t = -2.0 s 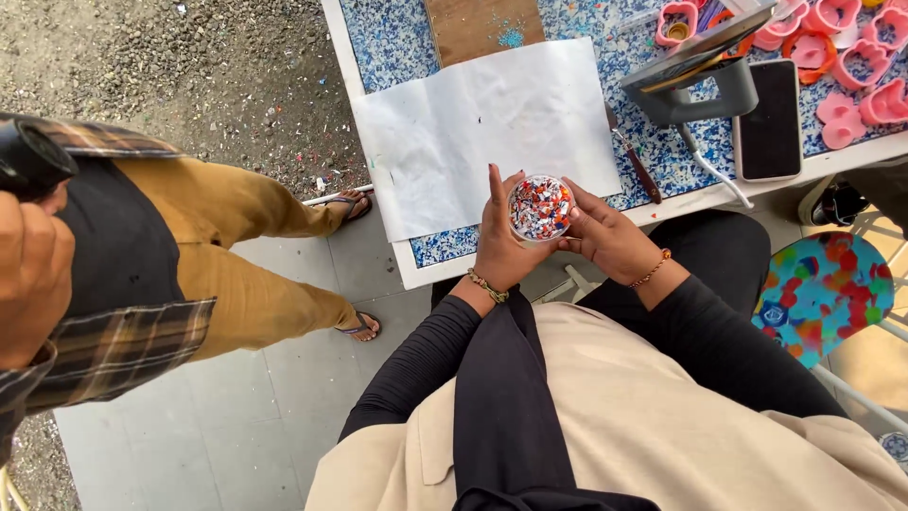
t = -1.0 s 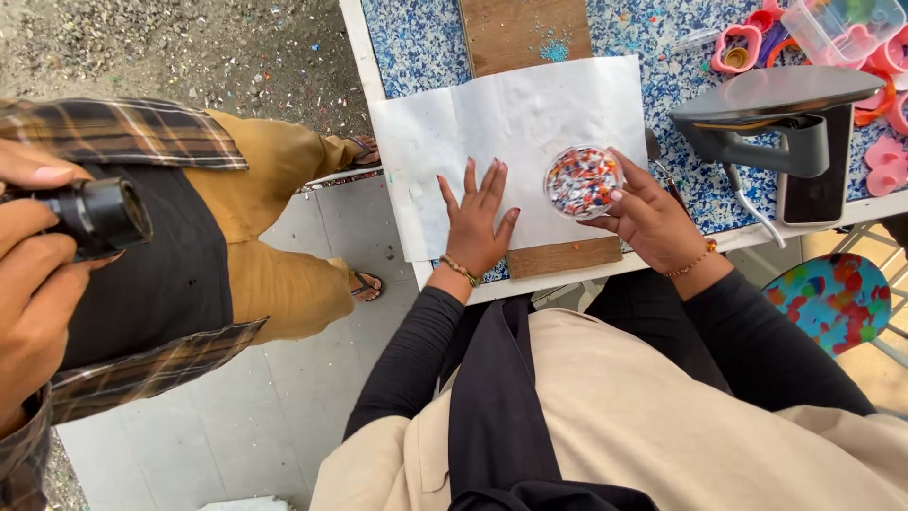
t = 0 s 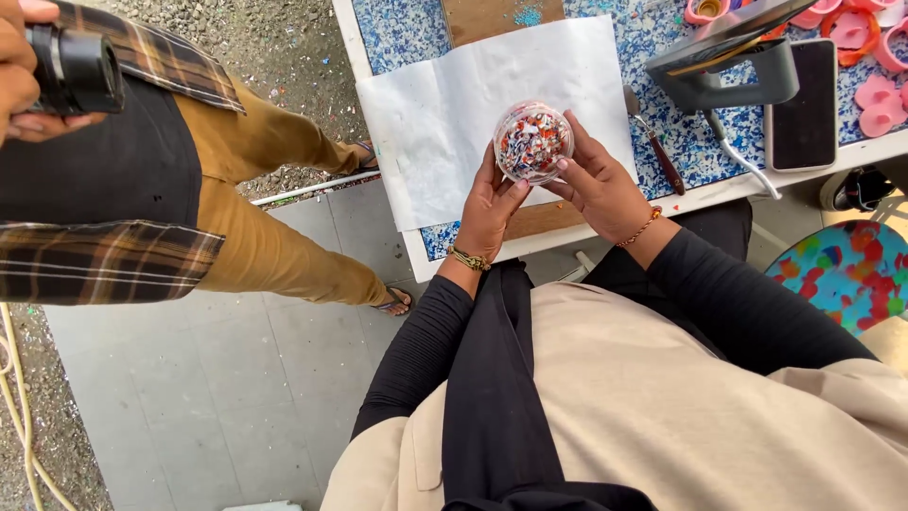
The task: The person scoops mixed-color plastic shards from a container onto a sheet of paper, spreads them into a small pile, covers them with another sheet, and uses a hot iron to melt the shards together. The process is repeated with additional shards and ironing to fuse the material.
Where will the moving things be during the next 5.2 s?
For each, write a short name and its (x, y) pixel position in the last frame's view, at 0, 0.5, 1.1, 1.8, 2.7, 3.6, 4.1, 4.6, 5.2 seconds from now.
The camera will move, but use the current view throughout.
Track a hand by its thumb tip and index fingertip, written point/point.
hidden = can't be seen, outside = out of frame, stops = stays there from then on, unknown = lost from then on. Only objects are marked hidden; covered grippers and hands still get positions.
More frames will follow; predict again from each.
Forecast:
clear plastic container of colored shards: (533, 143) (546, 141) (565, 130) (580, 115) (585, 103) (581, 121) (596, 95) (579, 86) outside
left hand: (521, 182)/(505, 141) (532, 185)/(510, 146) (562, 256)/(555, 203) (564, 255)/(557, 202) (563, 253)/(558, 201) (564, 253)/(559, 200) (565, 252)/(559, 201) stops
right hand: (561, 164)/(559, 121) (574, 161)/(573, 119) (591, 149)/(589, 109) (605, 137)/(603, 101) (603, 135)/(603, 91) (605, 141)/(591, 113) (613, 133)/(605, 99) (607, 103)/(595, 86) outside

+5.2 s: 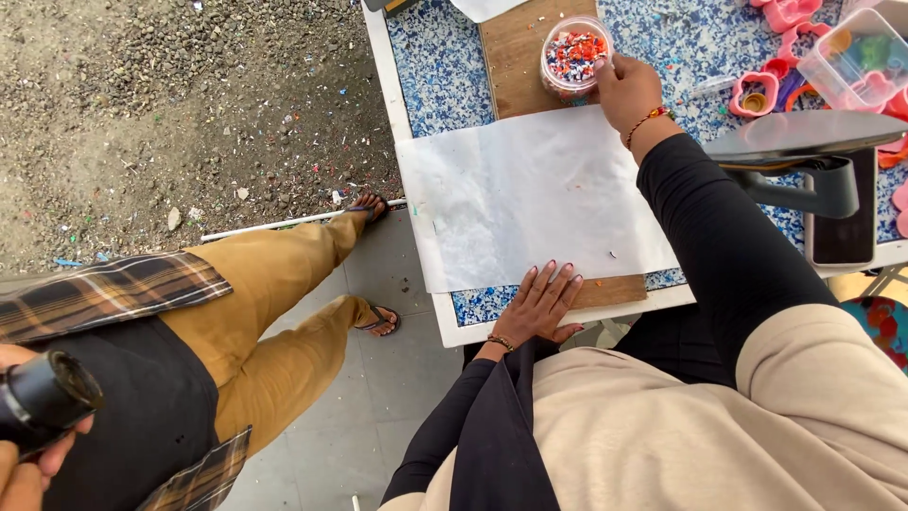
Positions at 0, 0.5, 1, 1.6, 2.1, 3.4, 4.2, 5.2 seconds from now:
small pile of mixed-color plastic shards: hidden hidden hidden hidden hidden hidden (592, 34) (591, 152)
right hand: (602, 59)/(597, 66) (573, 70)/(559, 54) (585, 70)/(565, 47) (589, 53)/(575, 31) (585, 58)/(571, 37) (593, 69)/(567, 40) (594, 24)/(594, 9) (589, 146)/(584, 140)

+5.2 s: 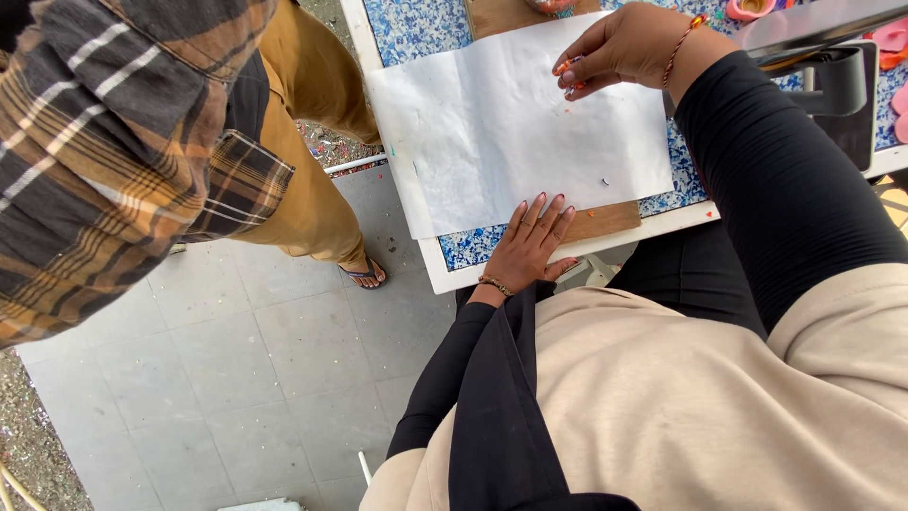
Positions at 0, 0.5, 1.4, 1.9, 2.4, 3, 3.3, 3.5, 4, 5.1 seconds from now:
small pile of mixed-color plastic shards: (569, 77) (563, 118) stops
right hand: (566, 69)/(561, 66) (569, 109)/(563, 102) (580, 95)/(568, 97) (587, 90)/(573, 92) (587, 89)/(570, 90) (586, 91)/(566, 86) (600, 93)/(580, 85) (602, 98)/(588, 91) outside outside

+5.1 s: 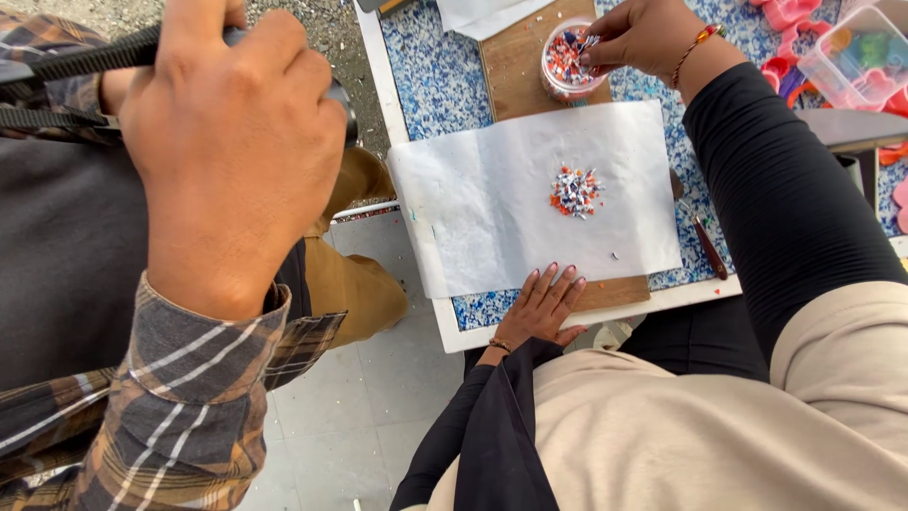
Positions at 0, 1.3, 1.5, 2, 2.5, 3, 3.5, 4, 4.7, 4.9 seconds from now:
right hand: (586, 61)/(589, 38) (589, 174)/(577, 168) (589, 177)/(575, 171) (593, 179)/(578, 172) (601, 47)/(600, 47) (566, 56)/(555, 42) (582, 57)/(581, 37) (592, 188)/(586, 176) (598, 180)/(585, 174) (606, 187)/(590, 183)

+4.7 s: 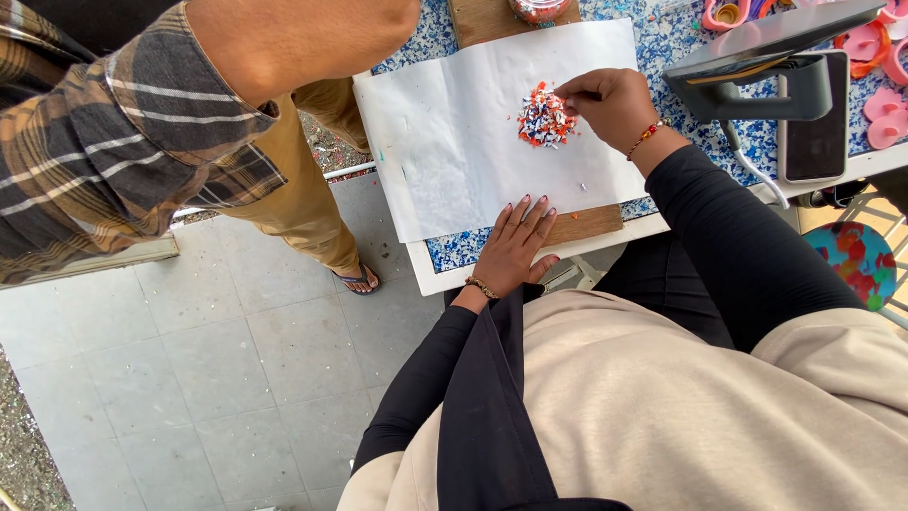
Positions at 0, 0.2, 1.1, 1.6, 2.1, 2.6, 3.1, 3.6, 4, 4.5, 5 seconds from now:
white creased sheet of paper: (502, 129) (502, 129) (502, 129) (502, 129) (502, 129) (501, 123) (528, 87) (520, 33) (523, 47) (532, 97) (524, 113)
left hand: (559, 259)/(553, 210) (558, 255)/(554, 209) (510, 240)/(500, 216) (400, 243)/(402, 251) (394, 227)/(415, 232) (375, 146)/(397, 159) outside outside outside outside (317, 2)/(358, 22)
right hand: (571, 100)/(558, 95) (580, 108)/(563, 106) (591, 184)/(589, 177) (580, 127)/(561, 110) (580, 140)/(548, 106) (560, 133)/(554, 88) outside outside outside (569, 93)/(563, 82) (568, 96)/(559, 86)

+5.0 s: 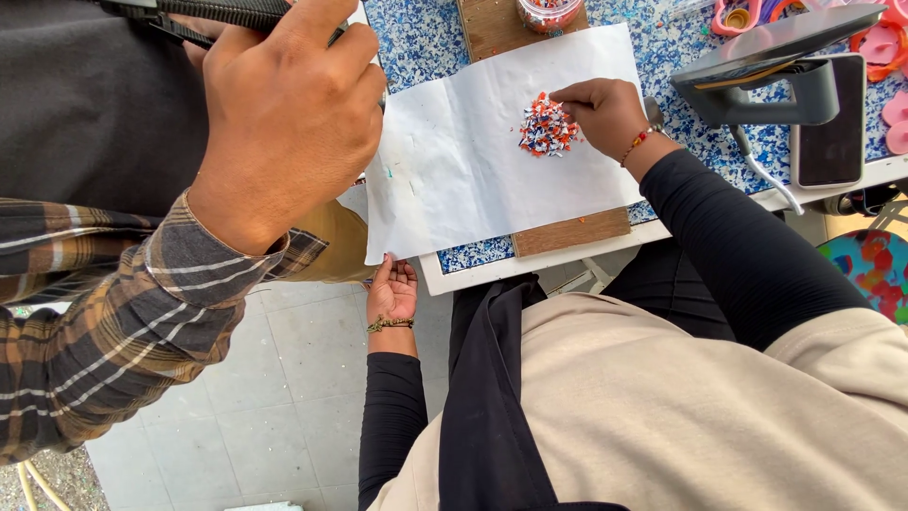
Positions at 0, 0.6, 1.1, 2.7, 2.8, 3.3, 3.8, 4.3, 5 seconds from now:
white creased sheet of paper: (502, 145) (506, 128) (498, 113) (473, 170) (472, 173) (464, 177) (447, 158) (491, 148) (552, 134)
small pile of mixed-color plastic shards: (548, 126) (543, 122) (541, 116) (525, 127) (525, 127) (525, 127) (525, 127) hidden hidden
left hand: (279, 48)/(322, 65) (266, 35)/(308, 54) (249, 28)/(278, 70) (271, 154)/(291, 160) (230, 134)/(269, 154) (189, 150)/(223, 169) (341, 241)/(318, 221) (490, 223)/(473, 189) (526, 242)/(490, 192)
right hand: (563, 115)/(554, 104) (591, 138)/(549, 116) (595, 142)/(555, 117) (585, 213)/(563, 188) (580, 225)/(553, 206) (640, 219)/(620, 206) (606, 174)/(603, 168) (468, 156)/(459, 102) (614, 136)/(598, 100)

